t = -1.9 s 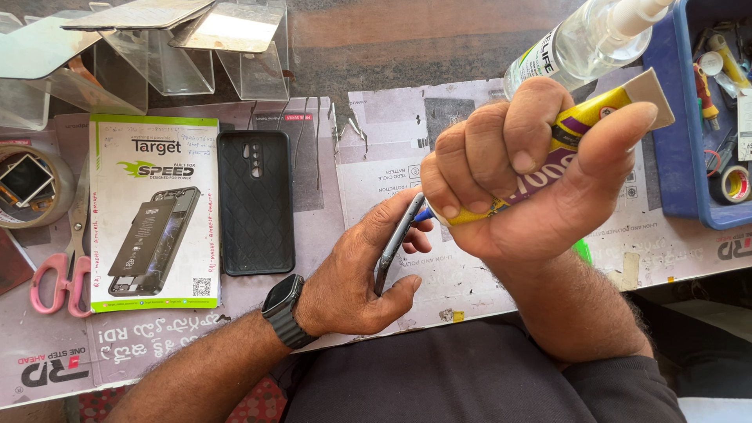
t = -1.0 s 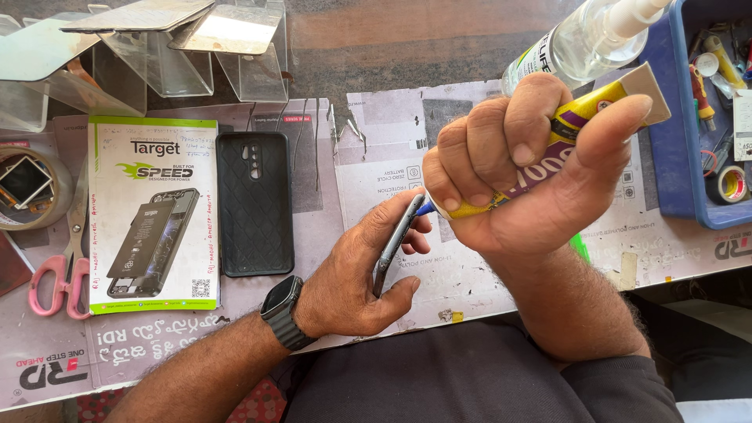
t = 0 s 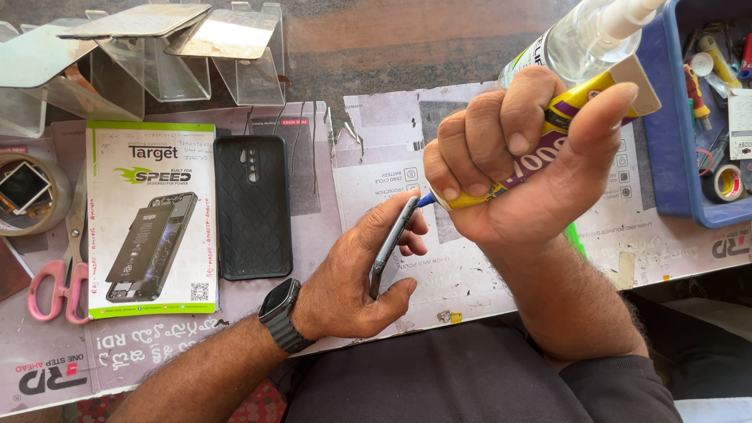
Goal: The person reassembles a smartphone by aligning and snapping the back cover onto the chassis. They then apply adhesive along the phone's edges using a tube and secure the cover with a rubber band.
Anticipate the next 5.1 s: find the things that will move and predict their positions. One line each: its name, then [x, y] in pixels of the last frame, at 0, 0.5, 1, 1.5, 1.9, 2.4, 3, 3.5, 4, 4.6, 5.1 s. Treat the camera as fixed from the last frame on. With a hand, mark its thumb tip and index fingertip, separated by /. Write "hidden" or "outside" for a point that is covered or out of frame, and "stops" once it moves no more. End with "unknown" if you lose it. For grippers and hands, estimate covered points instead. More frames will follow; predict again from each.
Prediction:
black smartphone: [391, 246] [391, 244] [390, 243] [391, 241] [389, 238] [374, 255] [372, 268] stops
yellow T7000 adhesive tube: [541, 146] [545, 138] [543, 136] [540, 133] [540, 129] [574, 135] [535, 148] [532, 148] [535, 143] [541, 135] [542, 140]
left hand: [405, 286]/[417, 193] [405, 286]/[415, 192] [403, 287]/[416, 193] [401, 287]/[417, 191] [401, 282]/[416, 191] [378, 240]/[395, 212] [373, 242]/[395, 209] [373, 242]/[396, 210] [377, 243]/[397, 211] stops
right hand: [650, 92]/[528, 151] [648, 92]/[526, 148] [648, 85]/[527, 142] [636, 76]/[520, 143] [643, 67]/[523, 134] [696, 90]/[559, 137] [638, 107]/[516, 157] [624, 109]/[510, 156] [625, 103]/[512, 154] [636, 93]/[518, 147] [636, 102]/[520, 148]

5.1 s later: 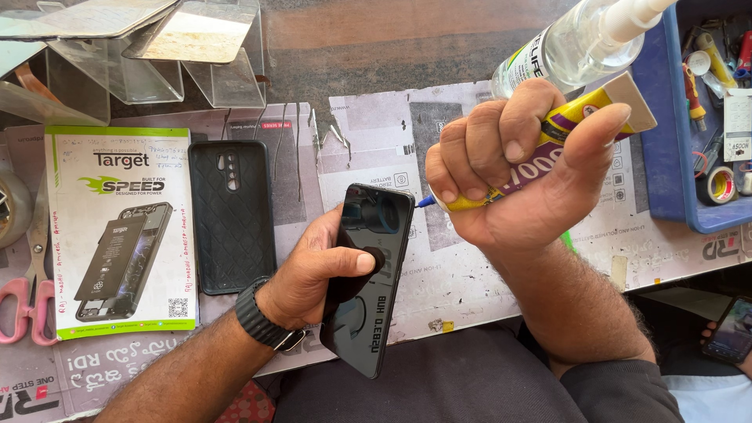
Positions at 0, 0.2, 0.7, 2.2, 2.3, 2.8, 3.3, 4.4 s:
yellow T7000 adhesive tube: [545, 152] [545, 152] [535, 160] [504, 194] [503, 199] [498, 207] [510, 193] [526, 166]
right hand: [648, 115]/[521, 158] [655, 115]/[523, 162] [634, 120]/[508, 169] [578, 172]/[482, 207] [579, 175]/[482, 210] [571, 192]/[476, 222] [585, 170]/[488, 204] [609, 136]/[500, 173]

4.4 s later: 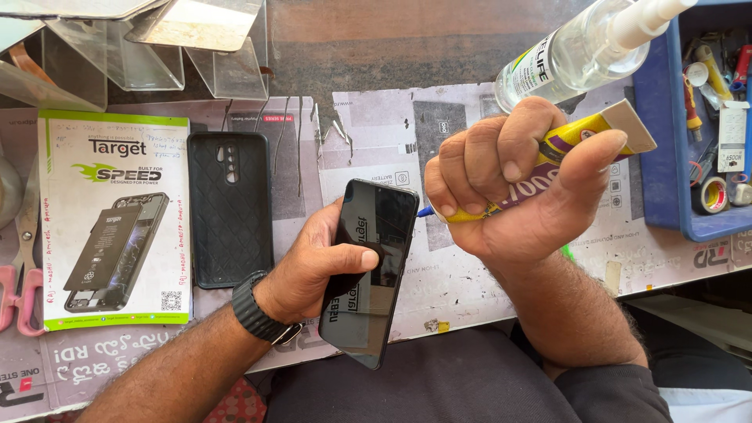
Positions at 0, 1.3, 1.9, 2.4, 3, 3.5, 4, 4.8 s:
black smartphone: [369, 273] [371, 277] [372, 291] [362, 285] [356, 278] [362, 278] [363, 280] [357, 286]
yellow T7000 adhesive tube: [546, 170] [552, 126] [596, 249] [555, 247] [446, 279] [438, 270] [439, 261] [447, 250]
left hand: [372, 255]/[390, 215] [376, 265]/[394, 219] [374, 280]/[403, 245] [307, 234]/[395, 223] [304, 232]/[392, 222] [313, 240]/[397, 224] [318, 242]/[391, 218] [318, 247]/[385, 221]
right hand: [634, 145]/[518, 176] [655, 76]/[543, 124] [679, 203]/[592, 241] [610, 216]/[545, 236] [412, 287]/[438, 247] [397, 274]/[428, 242] [398, 260]/[425, 235] [405, 251]/[436, 225]

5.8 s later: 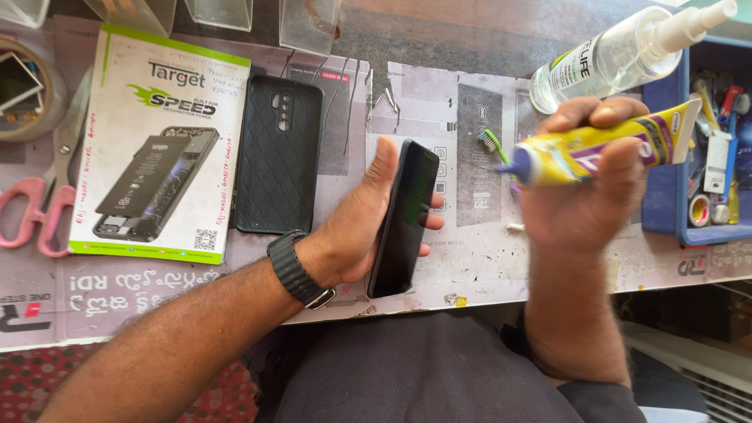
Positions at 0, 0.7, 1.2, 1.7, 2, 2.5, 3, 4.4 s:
black smartphone: [403, 219] [447, 204] [520, 231] stops
yellow T7000 adhesive tube: [605, 148] [649, 261] [622, 262] [665, 277] [693, 294] [671, 295] [634, 261] [601, 242]
small white tube cap: [515, 227] [515, 227] [515, 227] [515, 227] [515, 227] [527, 235] [542, 245] [570, 259]
left hand: [377, 149]/[435, 175] [416, 136]/[404, 165] [401, 168]/[409, 154] [472, 180]/[468, 166] [550, 233]/[555, 224] [540, 240]/[534, 232] [571, 277]/[567, 264] [614, 284]/[595, 275]
right hand: [619, 156]/[596, 135] [676, 271]/[652, 253] [653, 278]/[625, 258] [700, 294]/[672, 272] [733, 310]/[701, 289] [705, 307]/[695, 278] [664, 269]/[652, 240] [632, 243]/[612, 229]

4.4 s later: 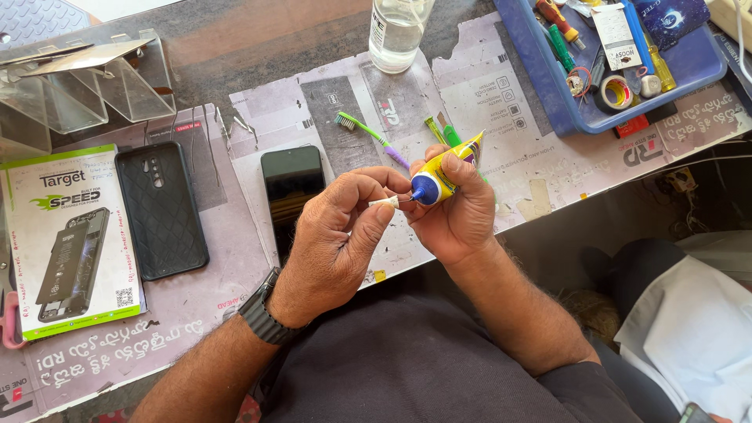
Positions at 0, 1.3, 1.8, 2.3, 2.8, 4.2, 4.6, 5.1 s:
yellow T7000 adhesive tube: [447, 170] [480, 189] [468, 181] [595, 54] [565, 29] stops
small white tube cap: [384, 203] [390, 204] [482, 162] [557, 127] [582, 85] stops
red rubber band: [579, 81] [579, 81] hidden hidden hidden [515, 150] [500, 155] [586, 138]
small round metal piece: [575, 86] [575, 86] [575, 86] hidden hidden [511, 161] [472, 159] [507, 123]
left hand: [389, 206]/[387, 207] [399, 207]/[391, 200] [399, 203]/[387, 205] [358, 214]/[369, 195] [350, 246]/[325, 225] [521, 158]/[529, 137] [475, 154]/[475, 147] [520, 117]/[517, 112]
right hand: [452, 157]/[433, 156] [453, 187]/[465, 165] [447, 174]/[454, 160] [565, 55]/[608, 20] [587, 45]/[591, 42] [544, 145]/[535, 138] [510, 150]/[510, 137] [603, 136]/[616, 128]

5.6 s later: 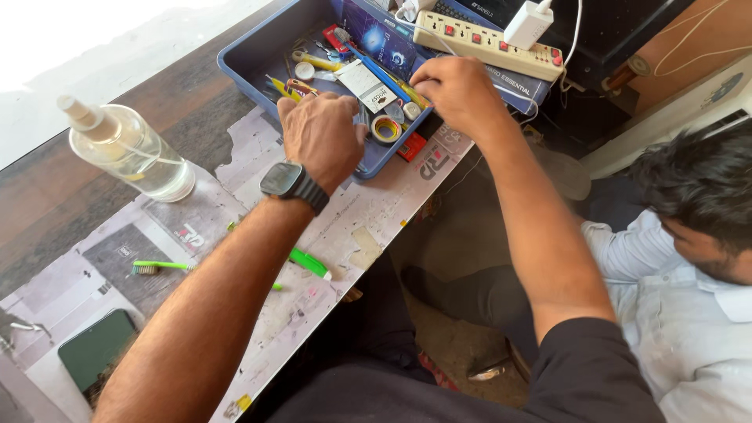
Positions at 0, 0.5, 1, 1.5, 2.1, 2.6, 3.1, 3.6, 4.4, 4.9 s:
red rubber band: hidden hidden hidden hidden [438, 120] [331, 243] [305, 243] stops
small round metal piece: [343, 177] [382, 158] stops
small black tape roll: [385, 129] [385, 129] [385, 129] [385, 129] [385, 129] [385, 129] [385, 129] [395, 123] [393, 81] [400, 89]
left hand: [364, 124]/[357, 112] [309, 186]/[298, 158] [273, 286]/[260, 254] [251, 334]/[240, 306] [237, 335]/[220, 312] [229, 389]/[242, 365] [236, 384]/[242, 365] [235, 375]/[238, 355] [330, 280]/[327, 249] [257, 335]/[243, 309]
right hand: [418, 85]/[415, 80] [404, 106]/[416, 94] [409, 100]/[402, 97] [400, 116]/[408, 109] [433, 106]/[431, 107] [340, 225]/[333, 214] [389, 112]/[384, 106] [394, 114]/[387, 104] [389, 67]/[392, 58] [383, 149]/[371, 141]

